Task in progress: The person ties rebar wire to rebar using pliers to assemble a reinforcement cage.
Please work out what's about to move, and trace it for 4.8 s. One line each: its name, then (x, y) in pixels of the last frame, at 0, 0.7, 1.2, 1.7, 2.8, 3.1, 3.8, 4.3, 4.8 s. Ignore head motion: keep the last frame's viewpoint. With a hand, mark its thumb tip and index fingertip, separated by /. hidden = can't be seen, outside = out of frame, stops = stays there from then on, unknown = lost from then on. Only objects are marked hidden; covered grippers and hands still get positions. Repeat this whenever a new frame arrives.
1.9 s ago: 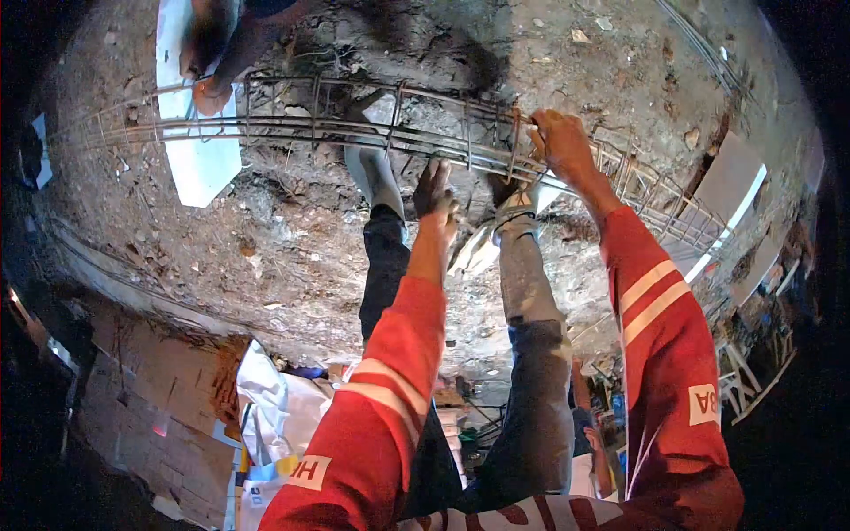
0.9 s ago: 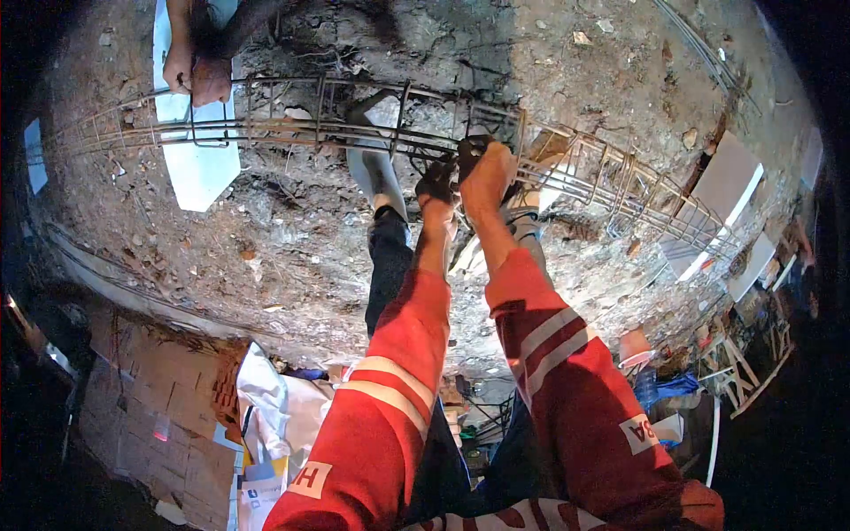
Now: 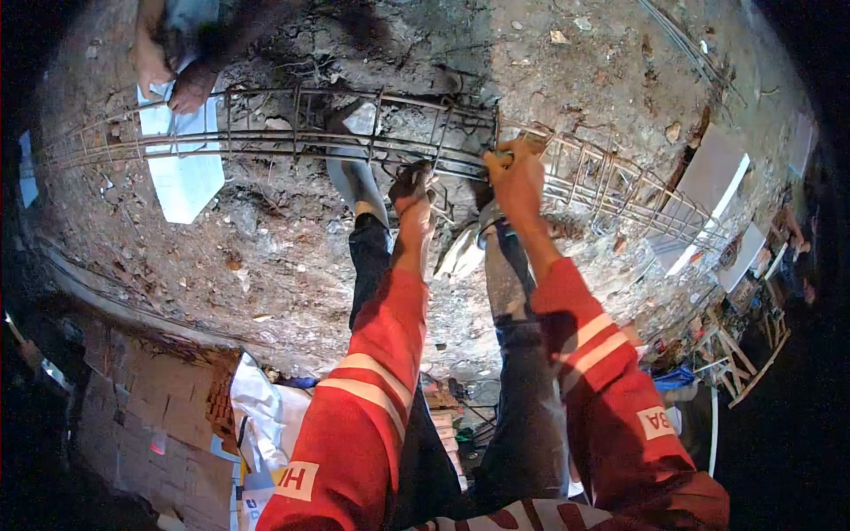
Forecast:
bunch of loose rectangular steel stirrups: (416, 190) (414, 201) (480, 230) (505, 223) (569, 267) (599, 262) (609, 274) (588, 277) (585, 269)
cluster of rusty rectangular stirrups: (507, 153) (548, 159) (596, 172) (607, 175) (638, 196) (663, 209) stops
left hand: (429, 171)/(426, 167) (414, 180)/(408, 174) (487, 208)/(477, 203) (503, 193)/(504, 197) (572, 259)/(573, 252) (608, 255)/(606, 248) (609, 269)/(607, 266) (587, 269)/(586, 266) (580, 267)/(583, 266)
right hand: (491, 155)/(499, 154) (536, 170)/(544, 167) (579, 183)/(589, 181) (602, 186)/(608, 181) (633, 197)/(636, 197) (657, 216)/(664, 211) (652, 204)/(654, 205) (619, 196)/(622, 198) (614, 191)/(618, 193)

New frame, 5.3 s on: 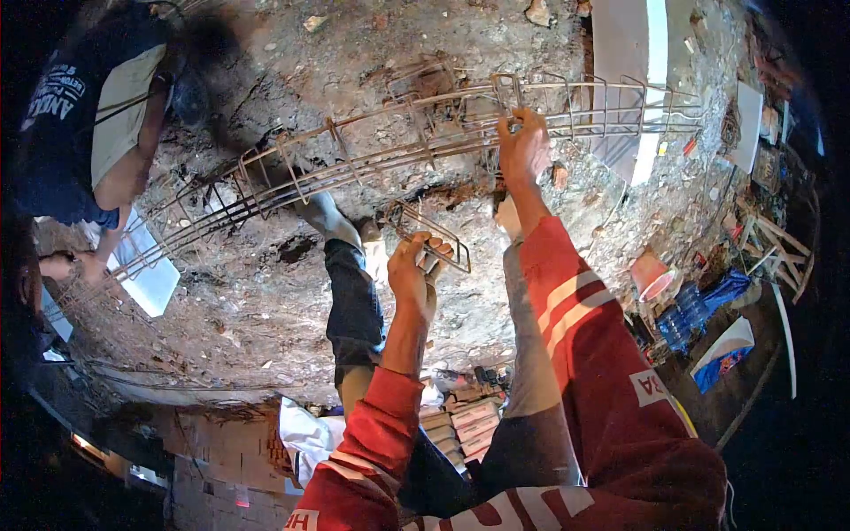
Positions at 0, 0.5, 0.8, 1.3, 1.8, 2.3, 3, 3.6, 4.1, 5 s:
bunch of loose rectangular steel stirrups: (432, 238) (447, 240) (449, 240) (472, 242) (514, 228) (567, 233) (538, 271) (562, 258) (607, 231) (596, 210)
cluster of rusty rectangular stirrups: (509, 106) (517, 110) (512, 109) (551, 104) (598, 105) (572, 109) (530, 118) (554, 107) (571, 99) hidden
left hand: (417, 239)/(426, 237) (432, 241)/(440, 239) (437, 241)/(443, 240) (461, 241)/(467, 239) (507, 230)/(510, 229) (555, 241)/(555, 237) (529, 277)/(530, 270) (557, 263)/(560, 258) (604, 235)/(602, 231) (600, 216)/(599, 209)
right hand: (512, 117)/(518, 115) (476, 131)/(483, 132) (529, 109)/(535, 108) (534, 108)/(537, 109) (596, 106)/(599, 110) (525, 123)/(528, 116) (531, 122)/(536, 124) (615, 121)/(623, 116) (571, 104)/(574, 97) (572, 99)/(574, 97)

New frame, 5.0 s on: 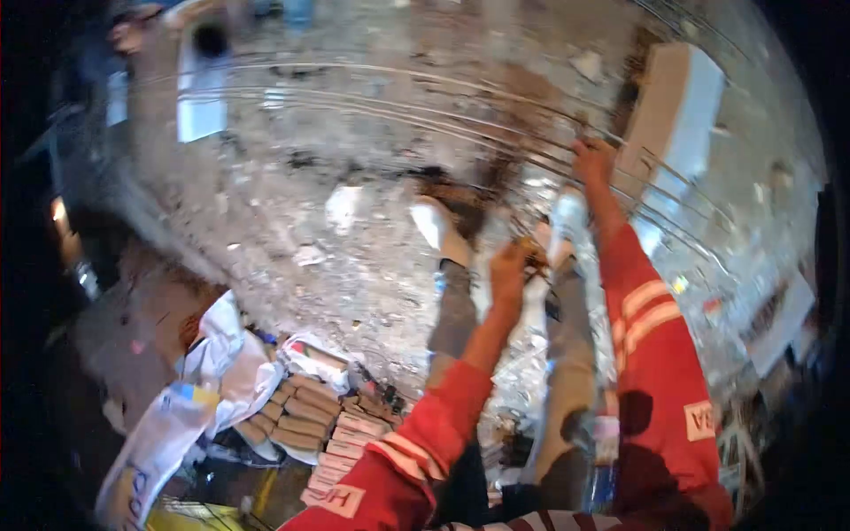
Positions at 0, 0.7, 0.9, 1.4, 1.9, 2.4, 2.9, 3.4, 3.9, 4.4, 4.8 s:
bunch of loose rectangular steel stirrups: (526, 242) (549, 212) (566, 206) (592, 210) (617, 204) (629, 202) (643, 209) (644, 194) (642, 202) (638, 206) (637, 207)
left hand: (526, 248)/(531, 245) (549, 204)/(556, 204) (567, 207)/(571, 202) (595, 211)/(595, 203) (620, 208)/(621, 199) (632, 204)/(630, 199) (650, 180)/(639, 174) (608, 207)/(596, 194) (647, 188)/(638, 179) (641, 172)/(632, 171) (641, 174)/(634, 169)
right hand: (569, 140)/(577, 143) (612, 168)/(618, 170) (609, 166)/(617, 169) (619, 161)/(621, 166) (635, 180)/(643, 180) (631, 177)/(634, 177) (659, 189)/(645, 184) (649, 186)/(634, 180) (649, 193)/(642, 186) (647, 184)/(643, 179) (656, 187)/(656, 185)

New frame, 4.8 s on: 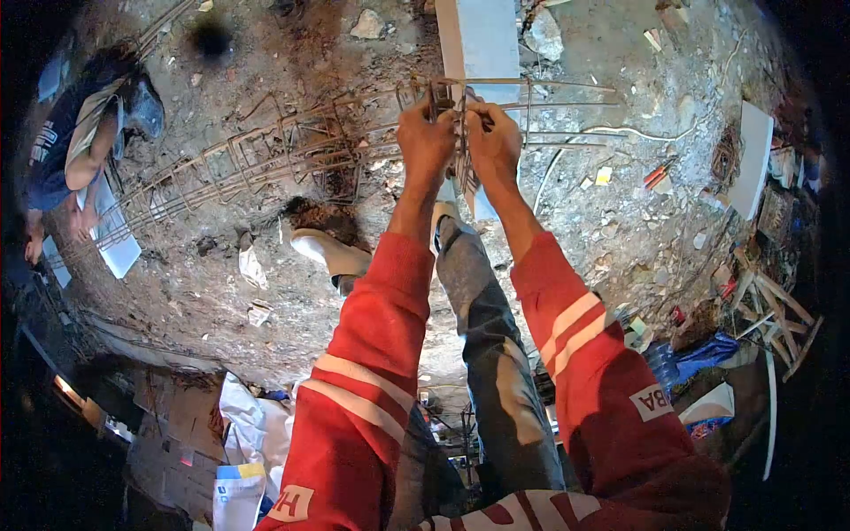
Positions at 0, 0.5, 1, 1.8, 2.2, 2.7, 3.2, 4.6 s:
long steel rebar cage: (290, 149) (290, 149) (290, 149) (308, 144) (323, 141) (325, 142) (335, 145) (261, 170)
bunch of loose rectangular steel stirrups: (462, 146) (446, 135) hidden hidden hidden hidden hidden hidden
left hand: (447, 109)/(441, 107) (419, 103)/(420, 108) (370, 223)/(386, 223) (364, 120)/(367, 97) (364, 122)/(370, 98) (363, 119)/(366, 93) (363, 124)/(367, 96) (379, 191)/(391, 184)
right hand: (472, 112)/(477, 108) (442, 117)/(448, 109) (454, 128)/(471, 117) (441, 123)/(451, 113) (456, 123)/(461, 116) (575, 128)/(580, 124) (557, 131)/(561, 130) (430, 150)/(435, 148)

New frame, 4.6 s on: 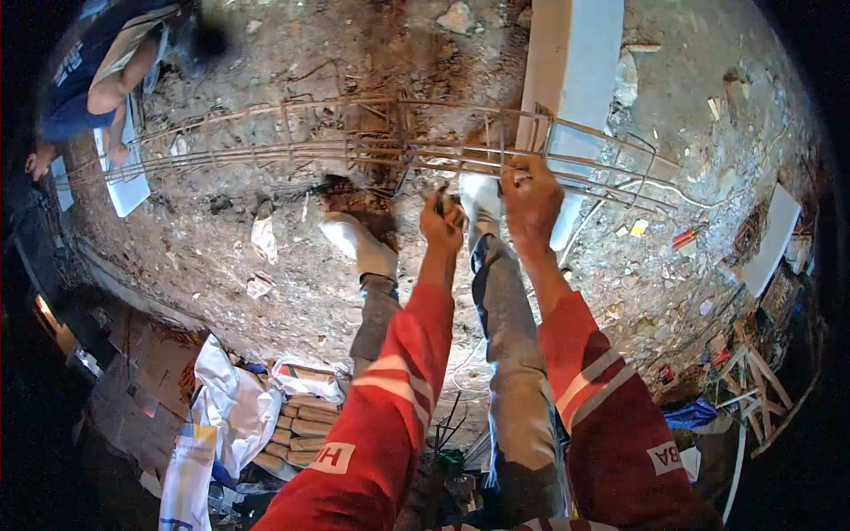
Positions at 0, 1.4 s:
left hand: (430, 193)/(445, 189) (412, 179)/(416, 185)
right hand: (510, 168)/(515, 167) (493, 164)/(498, 165)

